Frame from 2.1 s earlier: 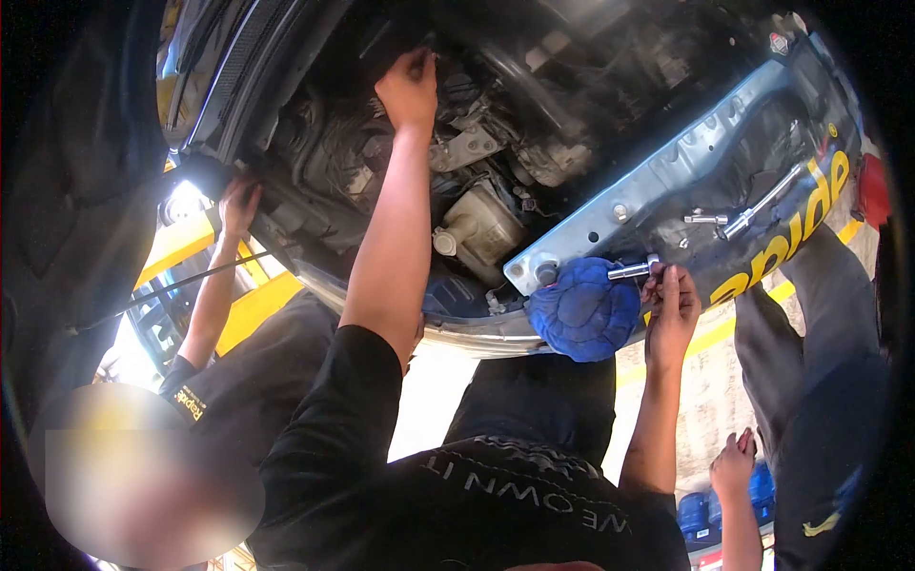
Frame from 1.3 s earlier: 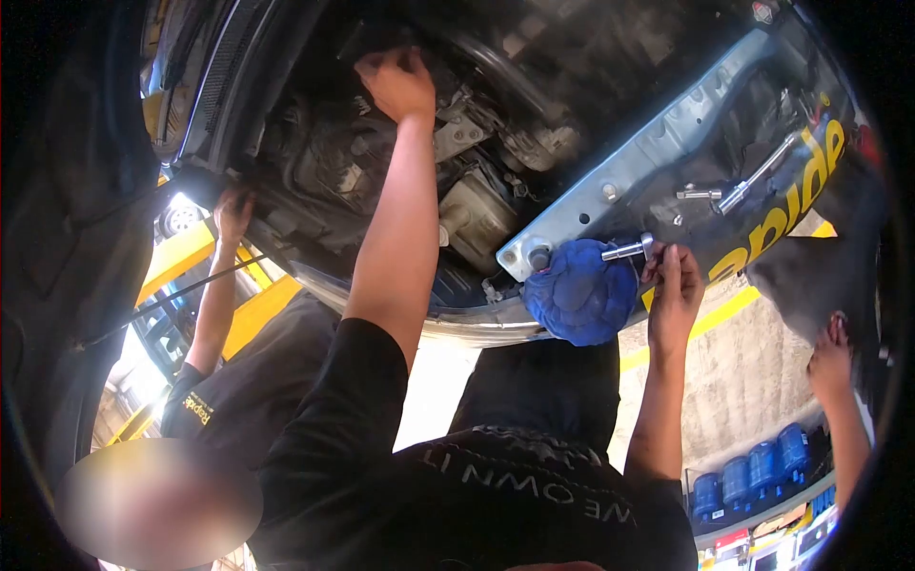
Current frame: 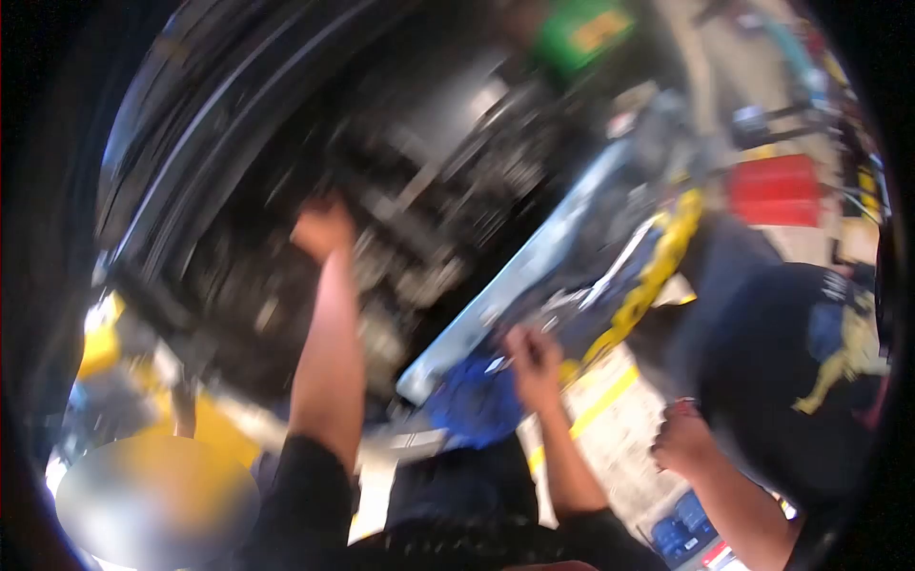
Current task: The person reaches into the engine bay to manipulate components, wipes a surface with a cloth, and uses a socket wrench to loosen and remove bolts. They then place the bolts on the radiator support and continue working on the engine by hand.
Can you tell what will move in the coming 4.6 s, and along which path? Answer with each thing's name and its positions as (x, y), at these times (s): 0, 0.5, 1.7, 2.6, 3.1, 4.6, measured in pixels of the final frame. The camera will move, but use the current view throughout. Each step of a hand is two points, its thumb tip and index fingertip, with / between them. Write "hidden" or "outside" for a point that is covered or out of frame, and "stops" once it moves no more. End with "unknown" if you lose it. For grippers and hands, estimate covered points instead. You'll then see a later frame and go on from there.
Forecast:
chrome socket ratchet wrench: (509, 360) (529, 361) (524, 354) (514, 321) (321, 191) (320, 186)
left hand: (334, 190)/(326, 201) (330, 188)/(325, 196) (334, 184)/(327, 192) (335, 191)/(326, 189) (311, 221)/(305, 211) (324, 190)/(317, 193)
right hand: (514, 331)/(510, 339) (552, 340)/(544, 345) (525, 368)/(542, 347) (503, 338)/(524, 314) (313, 199)/(319, 180) (314, 181)/(325, 180)

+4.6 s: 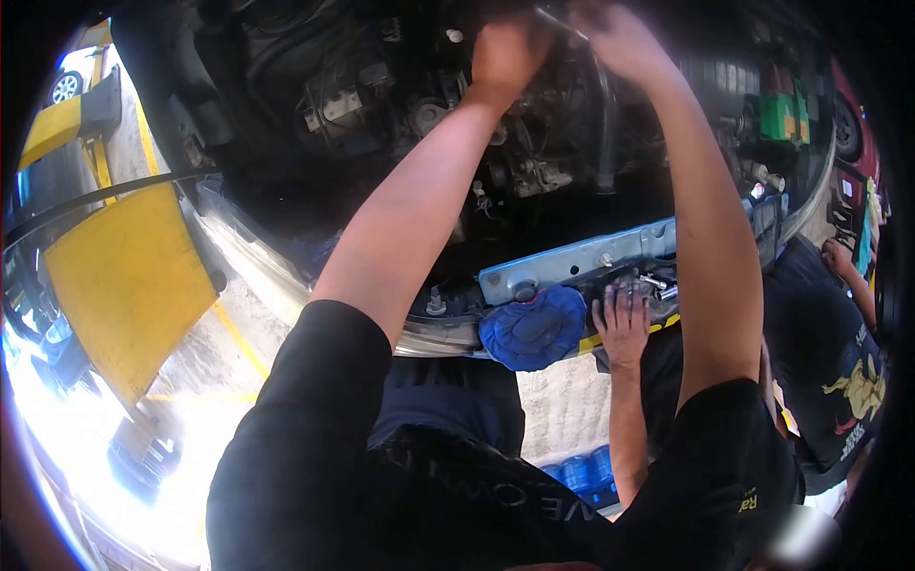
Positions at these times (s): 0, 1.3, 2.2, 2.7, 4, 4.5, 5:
chrome socket ratchet wrench: (563, 26) hidden hidden hidden hidden hidden (564, 52)
right hand: (566, 16)/(571, 25) (538, 20)/(566, 5) (548, 26)/(570, 21) (558, 34)/(575, 35) (561, 38)/(575, 42) (561, 40)/(578, 50) (562, 42)/(569, 50)

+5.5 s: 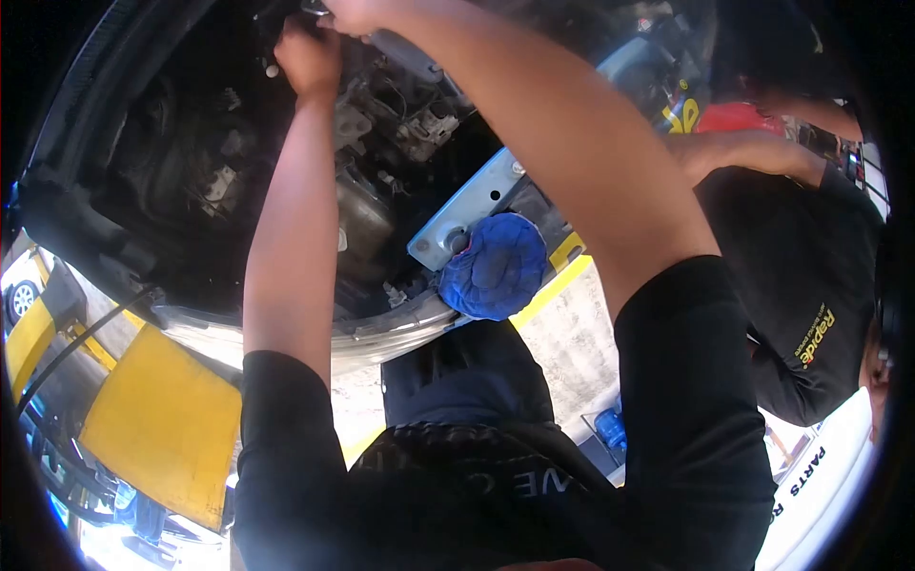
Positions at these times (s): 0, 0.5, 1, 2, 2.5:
chrome socket ratchet wrench: (320, 11) hidden hidden (324, 7) (344, 7)

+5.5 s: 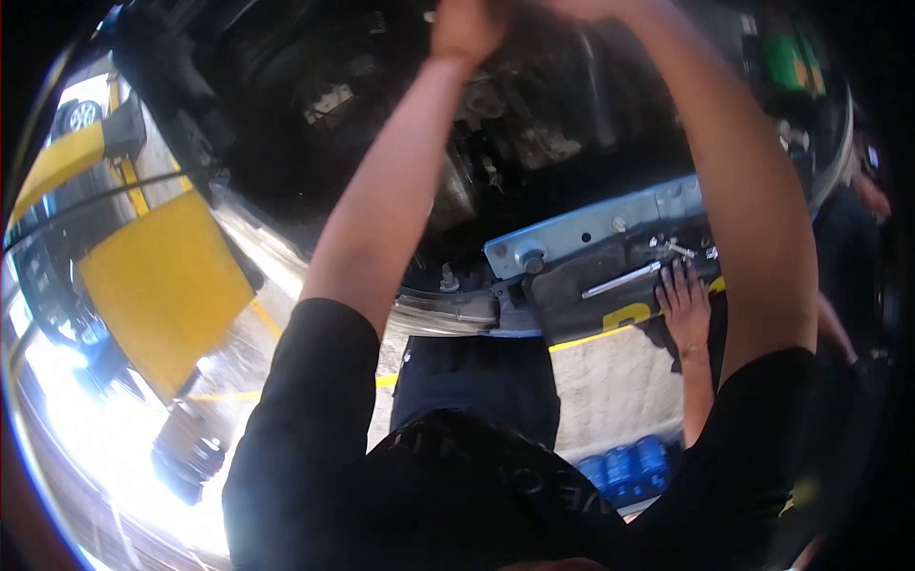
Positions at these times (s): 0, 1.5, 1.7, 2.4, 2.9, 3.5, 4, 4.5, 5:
right hand: outside outside/(533, 5) (537, 1)/(544, 6) (539, 3)/(556, 4) outside outside (525, 0)/(552, 2) outside/(544, 14) outside/(546, 15)

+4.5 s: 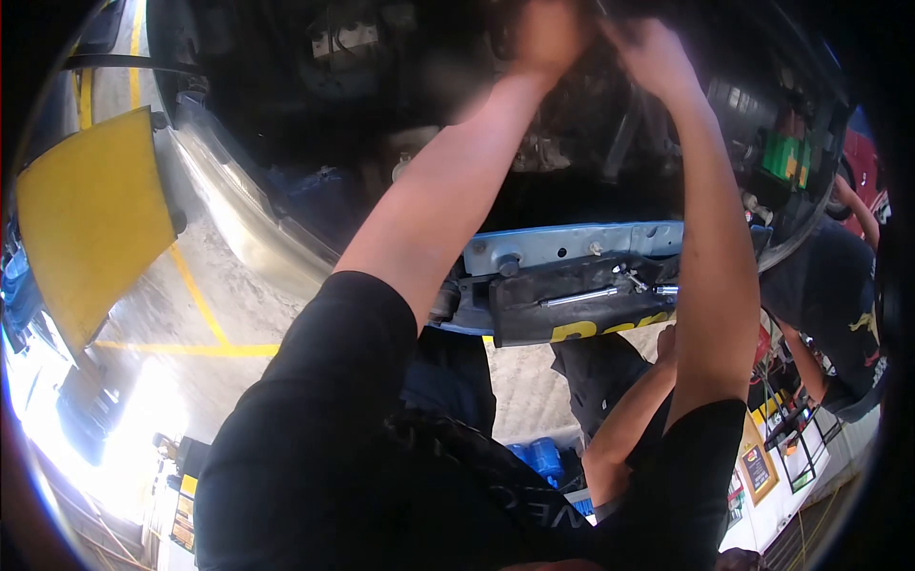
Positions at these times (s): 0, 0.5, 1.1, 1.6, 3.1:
right hand: (603, 21)/(617, 45) (602, 22)/(617, 46) (619, 18)/(635, 21) (609, 18)/(624, 36) (591, 19)/(601, 41)

